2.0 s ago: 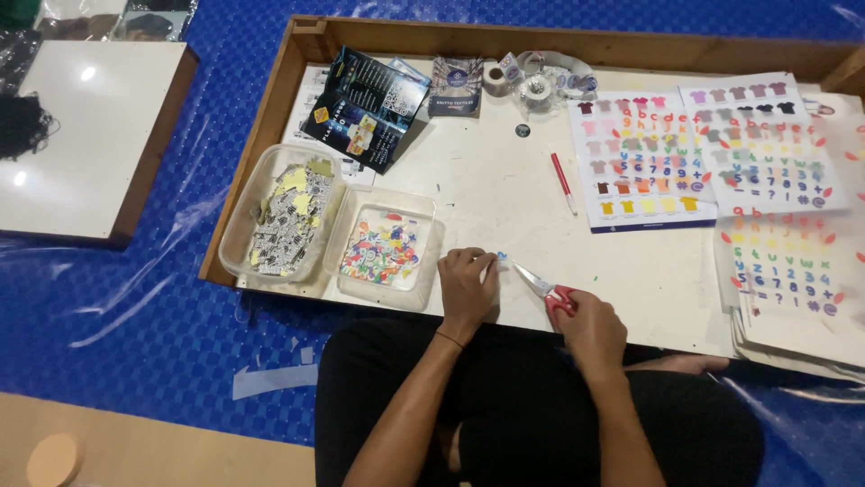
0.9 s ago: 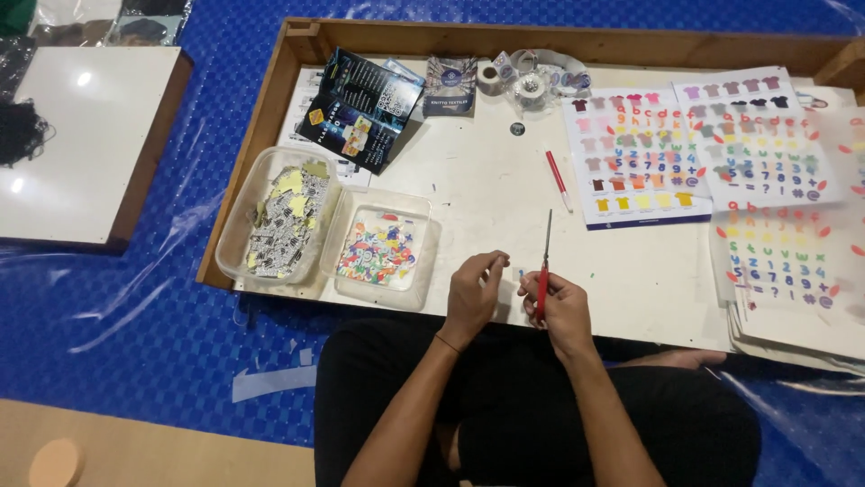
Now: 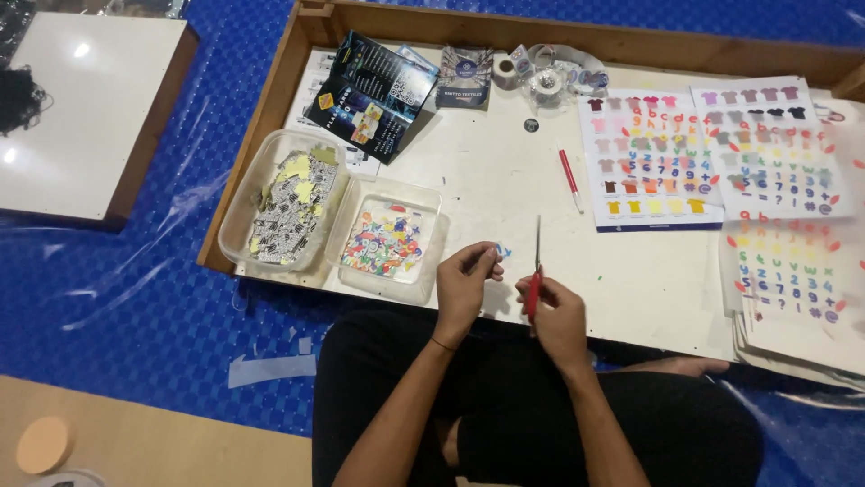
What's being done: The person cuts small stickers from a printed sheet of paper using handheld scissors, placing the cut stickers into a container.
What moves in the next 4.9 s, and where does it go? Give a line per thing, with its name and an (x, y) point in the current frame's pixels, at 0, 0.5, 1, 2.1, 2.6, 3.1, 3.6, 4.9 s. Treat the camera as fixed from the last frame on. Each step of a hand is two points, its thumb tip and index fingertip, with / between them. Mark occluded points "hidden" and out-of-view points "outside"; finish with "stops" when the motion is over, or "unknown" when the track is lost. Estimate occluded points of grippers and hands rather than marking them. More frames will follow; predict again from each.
red-handled scissors: (535, 275) (519, 294) stops
small blue sticker cutout: (496, 249) (505, 255) stops
left hand: (492, 253)/(496, 248) (501, 256)/(506, 256) (512, 262)/(513, 258) (510, 260)/(512, 258) (509, 262)/(511, 261) (508, 265)/(509, 263) (506, 264)/(508, 263) (506, 262)/(504, 255)
right hand: (516, 289)/(521, 286) (504, 296)/(506, 315) (504, 288)/(500, 310) (503, 291)/(499, 311) (498, 295)/(500, 313) (505, 297)/(507, 319) stops

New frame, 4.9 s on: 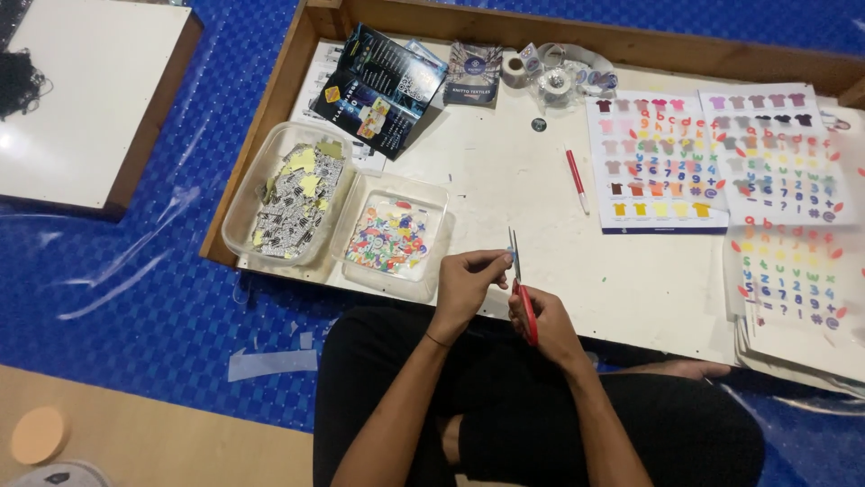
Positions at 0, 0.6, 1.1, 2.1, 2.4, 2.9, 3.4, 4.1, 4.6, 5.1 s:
left hand: (510, 260)/(508, 253) (512, 261)/(510, 251) (503, 258)/(506, 252) (508, 257)/(507, 247) (503, 254)/(499, 243) (506, 255)/(502, 243) (507, 255)/(504, 245) (496, 252)/(501, 236) (504, 254)/(501, 246) (507, 254)/(503, 248)

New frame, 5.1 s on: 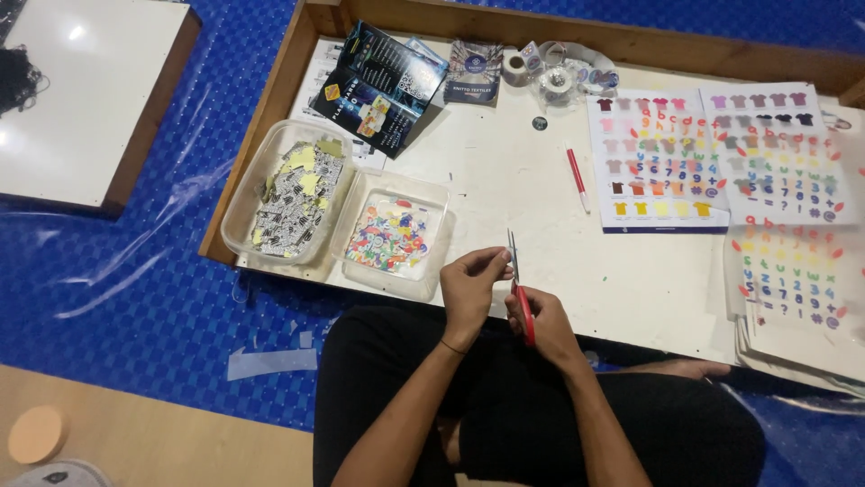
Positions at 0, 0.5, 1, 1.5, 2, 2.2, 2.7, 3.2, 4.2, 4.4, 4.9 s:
red-handled scissors: (519, 288) (518, 287) (518, 287) (520, 288) (518, 287) (517, 286) (566, 273) (575, 272) (528, 293) stops
small blue sticker cutout: (510, 254) (507, 253) (507, 249) (509, 254) (509, 256) (506, 253) (532, 275) (537, 276) (522, 268) stops
left hand: (508, 255)/(504, 248) (505, 255)/(501, 246) (505, 255)/(502, 241) (510, 258)/(504, 247) (508, 258)/(503, 249) (503, 257)/(503, 248) (527, 277)/(530, 273) (527, 284)/(527, 278) (520, 271)/(521, 268) stops
right hand: (501, 296)/(508, 318) (499, 295)/(512, 322) (499, 296)/(507, 318) (502, 293)/(507, 318) (498, 296)/(511, 322) (499, 298)/(511, 322) (536, 278)/(537, 284) (544, 275)/(545, 280) (514, 292)/(509, 318) stops

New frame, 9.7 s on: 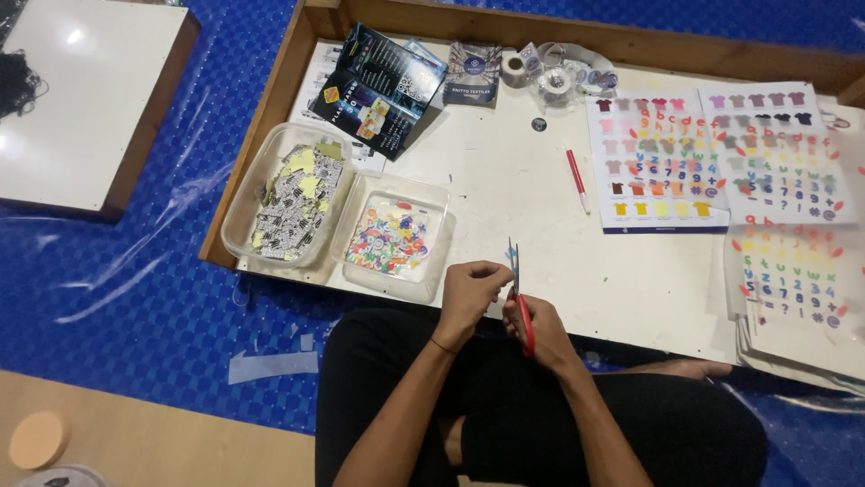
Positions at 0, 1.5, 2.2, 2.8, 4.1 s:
red-handled scissors: (520, 298) (565, 280) (539, 288) (533, 289) (527, 298)
left hand: (508, 275)/(510, 276) (520, 281)/(521, 282) (516, 263)/(520, 264) (519, 266)/(525, 265) (510, 272)/(512, 270)
right hand: (504, 297)/(504, 325) (532, 285)/(532, 292) (523, 284)/(513, 307) (514, 285)/(512, 318) (515, 299)/(515, 327)

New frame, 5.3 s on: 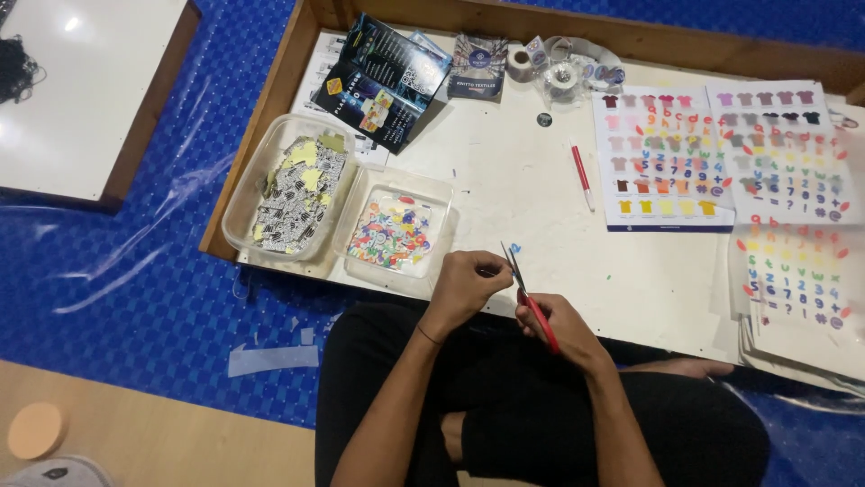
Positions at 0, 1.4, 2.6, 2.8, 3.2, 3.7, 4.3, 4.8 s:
red-handled scissors: (528, 299) (586, 277) (569, 275) (567, 275) (580, 277) (583, 278) (583, 279) (540, 295)
small blue sticker cutout: (515, 248) (515, 248) (520, 249) (521, 252) (544, 269) (547, 267) (544, 272) (530, 252)
left hand: (514, 273)/(509, 272) (411, 233)/(417, 222) (519, 254)/(516, 248) (521, 245)/(516, 239) (541, 269)/(543, 261) (536, 264)/(538, 249) (544, 276)/(542, 264) (526, 258)/(524, 254)
right hand: (513, 305)/(524, 328) (572, 266)/(562, 299) (550, 269)/(548, 297) (548, 270)/(549, 295) (546, 277)/(547, 279) (550, 277)/(554, 276) (552, 277)/(551, 286) (525, 290)/(519, 315)

